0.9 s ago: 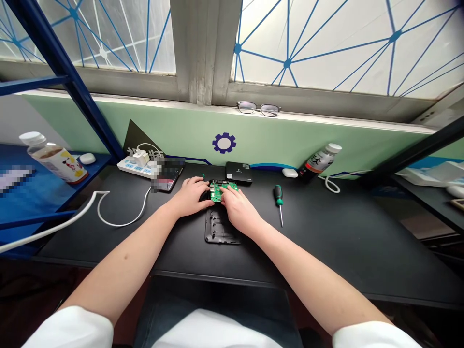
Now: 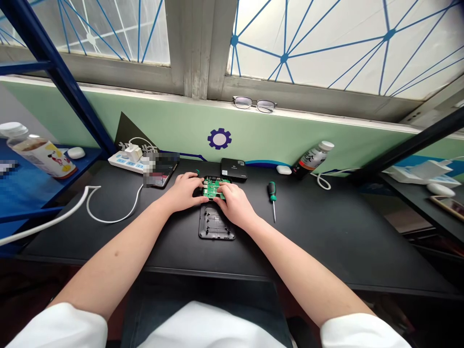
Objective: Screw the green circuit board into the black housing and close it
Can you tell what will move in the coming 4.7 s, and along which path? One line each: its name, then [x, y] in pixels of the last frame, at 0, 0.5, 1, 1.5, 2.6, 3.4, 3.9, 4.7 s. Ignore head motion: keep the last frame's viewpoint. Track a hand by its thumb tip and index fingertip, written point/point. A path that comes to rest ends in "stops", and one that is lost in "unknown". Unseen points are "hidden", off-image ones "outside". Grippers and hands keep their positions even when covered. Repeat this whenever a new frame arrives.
silver metal plate: hidden [244, 216] [242, 216] [246, 212] [216, 221] stops
green and black screwdriver: [273, 197] [273, 197] [273, 197] [273, 197] [273, 197] [274, 196] [228, 184] [224, 184]
left hand: [207, 199]/[203, 191] [201, 194]/[199, 188] [200, 211]/[199, 193] [202, 223]/[211, 191] [196, 204]/[201, 182] [193, 187]/[198, 187] [189, 183]/[195, 182] [193, 183]/[199, 184]
right hand: [215, 198]/[215, 194] [234, 201]/[239, 207] [243, 226]/[245, 213] [249, 219]/[242, 209] [215, 230]/[210, 217] [264, 190]/[273, 186] [236, 186]/[239, 181] [229, 189]/[233, 182]

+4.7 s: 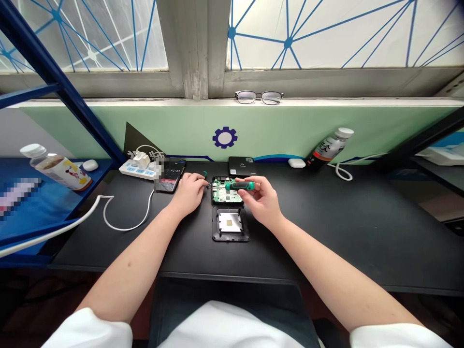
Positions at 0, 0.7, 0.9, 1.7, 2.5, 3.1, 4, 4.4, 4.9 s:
green and black screwdriver: [233, 187] [245, 181] [246, 181] [239, 179] [225, 195] [227, 198] [231, 199] stops
left hand: [202, 185]/[208, 186] [217, 190]/[217, 189] [216, 190]/[217, 191] [217, 198]/[219, 202] [221, 213]/[223, 219] [217, 210]/[221, 215] [201, 184]/[205, 183] [200, 183]/[204, 184] [202, 187]/[209, 185]
right hand: [239, 190]/[243, 182] [256, 179]/[261, 174] [256, 178]/[261, 174] [246, 178]/[244, 153] [226, 200]/[222, 179] [233, 197]/[223, 177] [236, 199]/[239, 187] [244, 194]/[232, 180] [234, 195]/[245, 189]

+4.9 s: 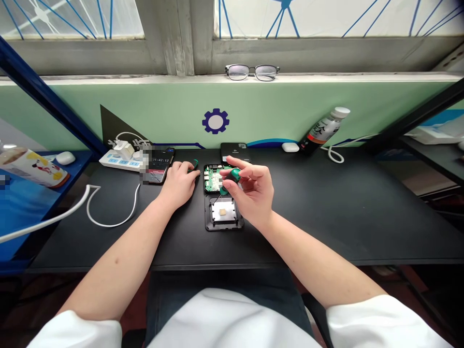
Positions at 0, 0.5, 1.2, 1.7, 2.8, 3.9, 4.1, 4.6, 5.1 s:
green and black screwdriver: [226, 187] [223, 189] [219, 189] [220, 189] [220, 182] [233, 167] [233, 168] [233, 170] [230, 176]
left hand: [193, 177]/[200, 175] [196, 178]/[198, 178] [191, 177]/[198, 178] [194, 180]/[200, 182] [197, 182]/[202, 186] [204, 187]/[205, 191] [206, 188]/[207, 193] [210, 191]/[210, 196] [214, 200]/[212, 207]
right hand: [225, 184]/[238, 177] [239, 180]/[222, 170] [231, 184]/[219, 176] [230, 182]/[218, 173] [216, 189]/[220, 169] [236, 170]/[252, 148] [236, 168]/[252, 147] [235, 173]/[246, 145] [231, 182]/[240, 145]

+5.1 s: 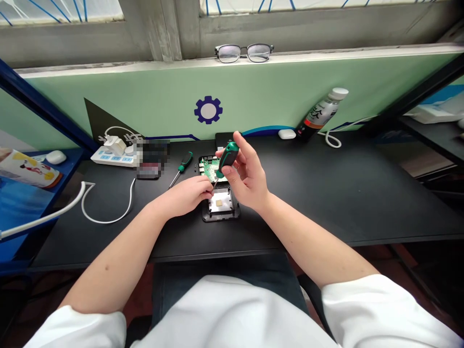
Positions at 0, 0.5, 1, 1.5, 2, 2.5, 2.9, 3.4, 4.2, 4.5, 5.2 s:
green and black screwdriver: [223, 167] [216, 188] [213, 195] [217, 193] [215, 194] [214, 192] [214, 192] [217, 190] [217, 185] [214, 191] [214, 192]
left hand: [210, 192]/[208, 199] [210, 205]/[213, 212] [212, 205]/[214, 207] [209, 202]/[215, 202] [185, 171]/[191, 171] [189, 174]/[195, 175] [187, 174]/[194, 176] [185, 172]/[192, 170] [187, 174]/[192, 178] [188, 175]/[190, 181] [195, 179]/[192, 181]
right hand: [224, 173]/[231, 134] [208, 197]/[208, 173] [223, 195]/[209, 176] [213, 207]/[217, 188] [228, 187]/[210, 181] [216, 198]/[217, 188] [215, 194]/[206, 181] [213, 194]/[221, 187] [212, 189]/[210, 174] [221, 193]/[214, 180] [217, 194]/[219, 185]

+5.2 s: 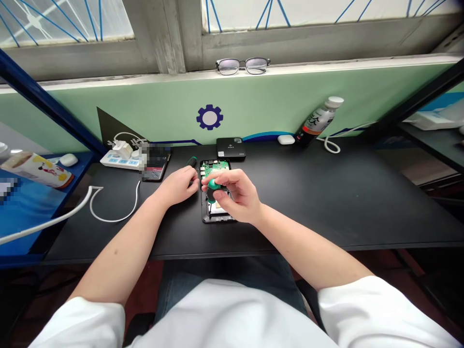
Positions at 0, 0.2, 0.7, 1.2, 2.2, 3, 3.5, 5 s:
green and black screwdriver: [212, 193] [212, 191] [216, 180] [214, 180] [214, 179] [235, 167] [239, 167] [234, 179]
left hand: [196, 182]/[193, 184] [197, 181]/[194, 182] [200, 181]/[197, 183] [196, 179]/[196, 181] [199, 183]/[202, 185] [212, 194]/[215, 193] [218, 195]/[219, 194] [177, 194]/[181, 191]
right hand: [214, 196]/[216, 187] [205, 202]/[214, 189] [212, 188]/[219, 175] [209, 190]/[216, 175] [212, 190]/[215, 173] [237, 166]/[253, 147] [237, 171]/[251, 149] [234, 183]/[222, 167]

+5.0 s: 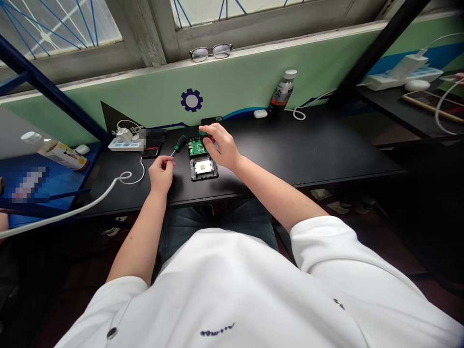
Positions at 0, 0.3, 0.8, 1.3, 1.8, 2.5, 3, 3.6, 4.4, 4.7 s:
green and black screwdriver: [205, 138] [203, 136] [207, 136] [209, 140] [210, 142] [207, 142] [208, 140] [208, 145] [229, 136] [239, 144]
left hand: [170, 162]/[173, 160] [172, 162]/[175, 161] [183, 166]/[187, 165] [184, 165]/[188, 166] [184, 165]/[187, 168] [183, 166]/[188, 168] [184, 165]/[188, 168] [181, 163]/[184, 164] [160, 155]/[153, 150] [180, 160]/[180, 152]
right hand: [205, 140]/[197, 131] [194, 141]/[196, 132] [203, 137]/[202, 131] [203, 135]/[209, 131] [214, 133]/[205, 127] [210, 137]/[208, 136] [208, 138]/[211, 133] [209, 133]/[201, 129] [222, 127]/[228, 119] [232, 140]/[233, 136]

